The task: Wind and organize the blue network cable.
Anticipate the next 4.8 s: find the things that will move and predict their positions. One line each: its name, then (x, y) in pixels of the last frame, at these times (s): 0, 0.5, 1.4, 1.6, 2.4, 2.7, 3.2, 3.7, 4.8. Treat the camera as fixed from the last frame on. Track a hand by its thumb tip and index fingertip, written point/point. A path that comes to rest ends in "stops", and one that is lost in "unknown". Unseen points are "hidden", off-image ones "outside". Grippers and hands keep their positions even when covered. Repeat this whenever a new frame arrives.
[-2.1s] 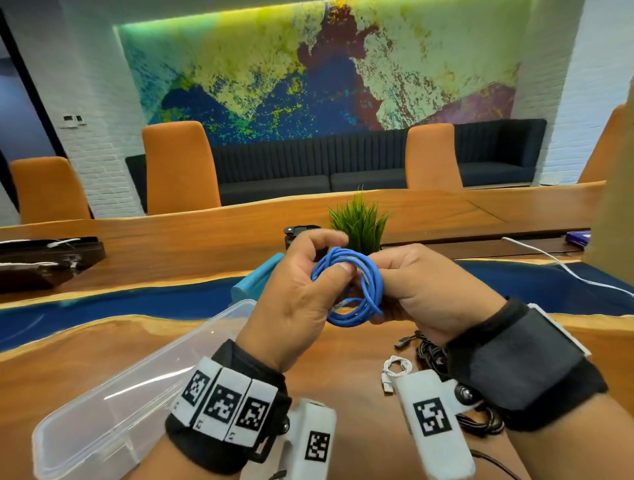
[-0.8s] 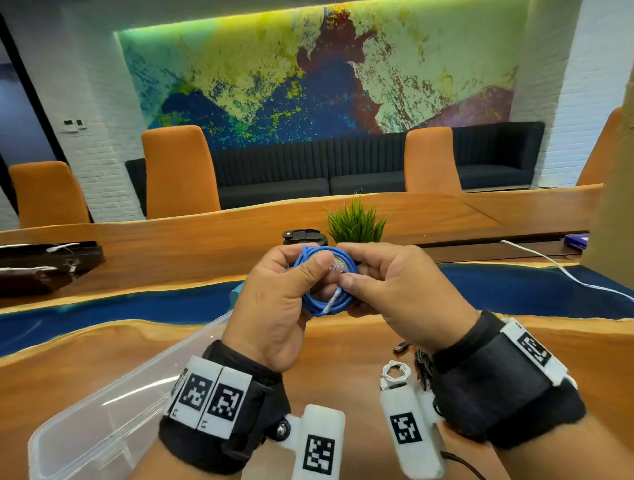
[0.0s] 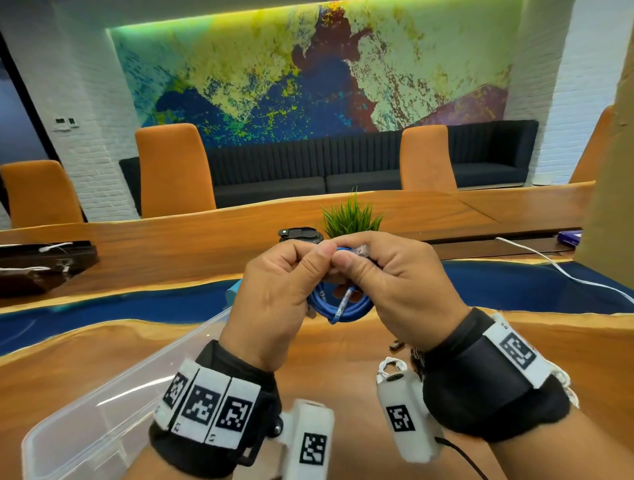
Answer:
blue network cable: (342, 292) (348, 295) (328, 281) (334, 276) (330, 285) (314, 269) (320, 276) (315, 270) (317, 247)
left hand: (328, 246)/(333, 260) (335, 273)/(341, 260) (315, 252)/(319, 245) (314, 248)/(320, 241) (338, 262)/(320, 244) (309, 249)/(296, 242) (314, 252)/(308, 249) (302, 247)/(310, 247) (325, 247)/(319, 238)
right hand: (339, 251)/(328, 246) (358, 250)/(342, 267) (348, 292)/(343, 249) (363, 239)/(349, 245) (342, 272)/(334, 261) (328, 269)/(346, 269) (330, 284)/(347, 288) (332, 273)/(317, 270) (333, 249)/(329, 248)

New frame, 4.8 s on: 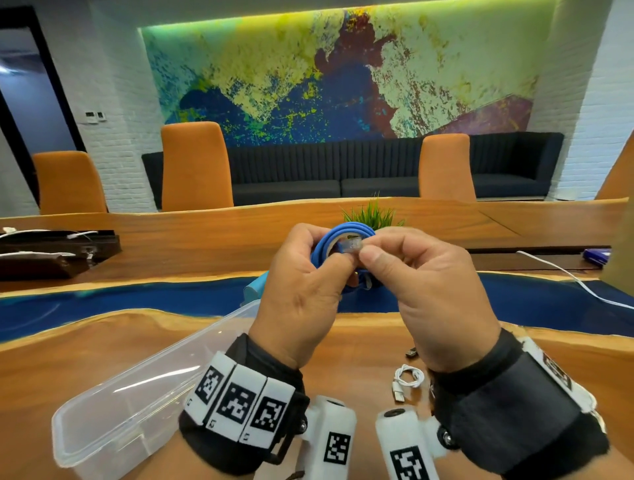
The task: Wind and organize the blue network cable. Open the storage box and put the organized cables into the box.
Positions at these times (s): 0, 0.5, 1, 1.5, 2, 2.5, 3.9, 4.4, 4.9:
blue network cable: (344, 249) (363, 271) (368, 282) (366, 280) (348, 285) (356, 275) (481, 384) stops
clear plastic storage box: (144, 398) (144, 398) (144, 398) (144, 398) (144, 398) (144, 398) (144, 398) (211, 404) (301, 432)
left hand: (355, 250)/(348, 240) (359, 260)/(382, 254) (368, 261)/(373, 267) (373, 275)/(378, 260) (375, 272)/(366, 257) (331, 243)/(361, 247) (283, 290)/(270, 300) (190, 409)/(202, 349) (261, 418)/(280, 358)
right hand: (364, 252)/(360, 251) (373, 260)/(381, 224) (378, 258)/(380, 250) (378, 270)/(386, 262) (370, 265)/(372, 245) (383, 273)/(368, 239) (475, 316)/(495, 324) (325, 381)/(319, 348) (378, 441)/(365, 376)

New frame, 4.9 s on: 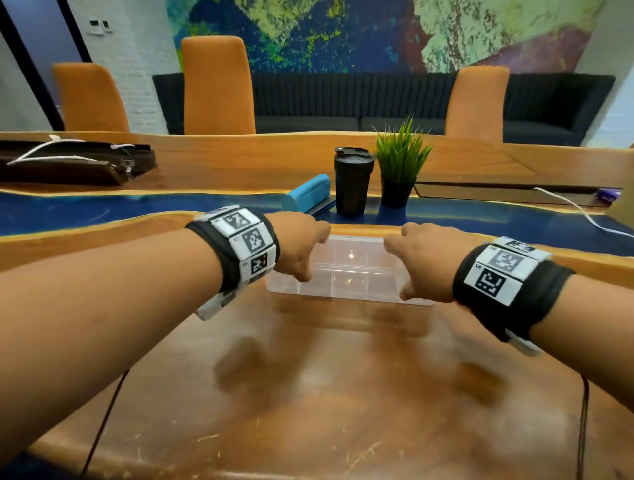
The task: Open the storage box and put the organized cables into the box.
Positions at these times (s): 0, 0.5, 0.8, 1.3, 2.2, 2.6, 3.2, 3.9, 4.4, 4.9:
blue network cable: (485, 251) (485, 251) (485, 251) (485, 251) (485, 251) (485, 251) (485, 250) (412, 202) (394, 231) (390, 231)
clear plastic storage box: (350, 270) (355, 272) (357, 272) (336, 282) (342, 286) (341, 284) (350, 268) stops
left hand: (310, 276)/(322, 240) (290, 272)/(300, 268) (289, 277)/(298, 272) (274, 215)/(268, 218) (259, 235)/(267, 244) (249, 225)/(265, 235) (278, 234)/(274, 230) (270, 235)/(269, 234) (273, 243)/(273, 242) (272, 244)/(271, 243)
right hand: (398, 295)/(391, 254) (407, 283)/(407, 286) (413, 283)/(415, 286) (403, 249)/(408, 207) (398, 252)/(389, 247) (452, 209)/(436, 204) (482, 246)/(491, 247) (413, 189)/(416, 189) (379, 215)/(385, 213) (385, 225)/(388, 218)

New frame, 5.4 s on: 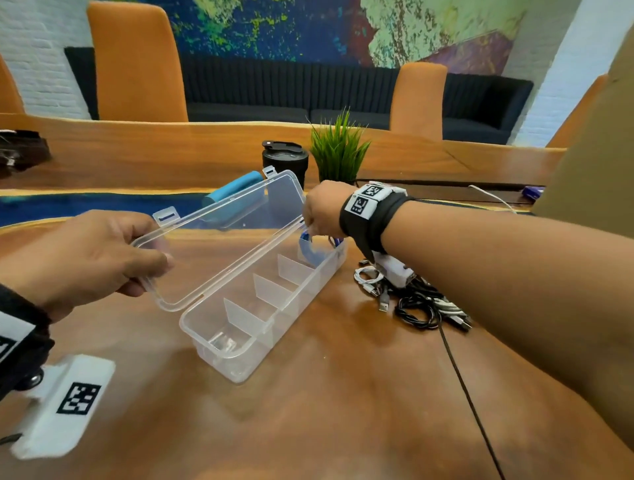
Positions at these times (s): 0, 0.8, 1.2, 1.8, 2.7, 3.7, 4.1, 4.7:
clear plastic storage box: (263, 302) (267, 298) (266, 301) (264, 301) (259, 301) (256, 321) (253, 322) (245, 321)
small white USB cable: (368, 276) (367, 278) (364, 260) (323, 214) (316, 253) stops
thick black coiled cable: (421, 283) (421, 283) (421, 283) (421, 283) (421, 283) (237, 295) (221, 330) (216, 335)
left hand: (169, 260)/(170, 257) (166, 260)/(168, 256) (165, 261)/(159, 265) (165, 260)/(160, 264) (169, 270)/(144, 264) (163, 260)/(160, 266) (163, 260)/(158, 267) (163, 266)/(150, 257)
right hand: (309, 230)/(317, 225) (369, 272)/(385, 270) (367, 261)/(375, 251) (335, 215)/(334, 213) (424, 265)/(432, 262) (208, 269)/(205, 278) (203, 322)/(212, 309) (225, 279)/(237, 290)

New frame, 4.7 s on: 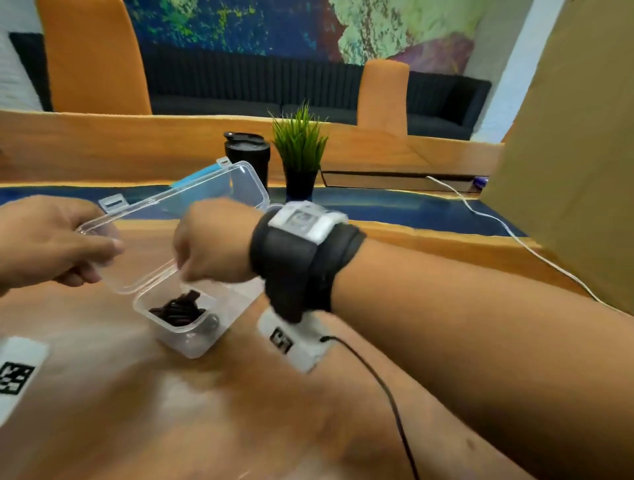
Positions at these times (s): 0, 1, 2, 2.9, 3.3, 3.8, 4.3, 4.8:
clear plastic storage box: (208, 302) (226, 278) (222, 284) (222, 282) (208, 297) (217, 283) (221, 282) (216, 285)
short black coiled cable: hidden (328, 205) (183, 301) (183, 301) hidden hidden hidden hidden
black cable with grey plugs: (348, 263) (348, 263) (348, 263) (239, 216) (208, 284) (206, 293) stops
thin black coiled cable: hidden hidden hidden (284, 265) (284, 265) (284, 265) (328, 258) (158, 211)
left hand: (122, 250)/(109, 242) (122, 240)/(116, 244) (113, 243)/(111, 244) (115, 239)/(110, 243) (114, 240)/(107, 243) (112, 240)/(107, 244) (114, 241)/(108, 244) (110, 244)/(103, 247)
right hand: (182, 256)/(194, 267) (330, 205)/(335, 208) (350, 218)/(349, 220) (221, 197)/(234, 202) (186, 284)/(205, 273) (294, 193)/(290, 197) (340, 263)/(338, 249) (217, 205)/(213, 204)

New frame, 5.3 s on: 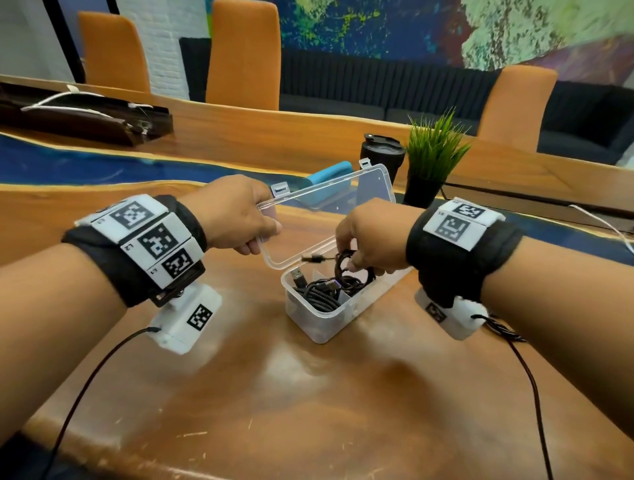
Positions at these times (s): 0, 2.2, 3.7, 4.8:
clear plastic storage box: (347, 285) (355, 281) (328, 280) (344, 290)
thin black coiled cable: (352, 267) (346, 284) stops
white coiled cable: hidden (548, 249) (377, 246) hidden
white bundled cable: (574, 320) (574, 320) (595, 333) (379, 249)
left hand: (280, 224)/(273, 225) (279, 230)/(275, 232) (251, 235)/(242, 228) (260, 226)/(269, 218)
right hand: (346, 262)/(340, 252) (559, 246)/(562, 246) (575, 338)/(577, 320) (371, 241)/(370, 238)

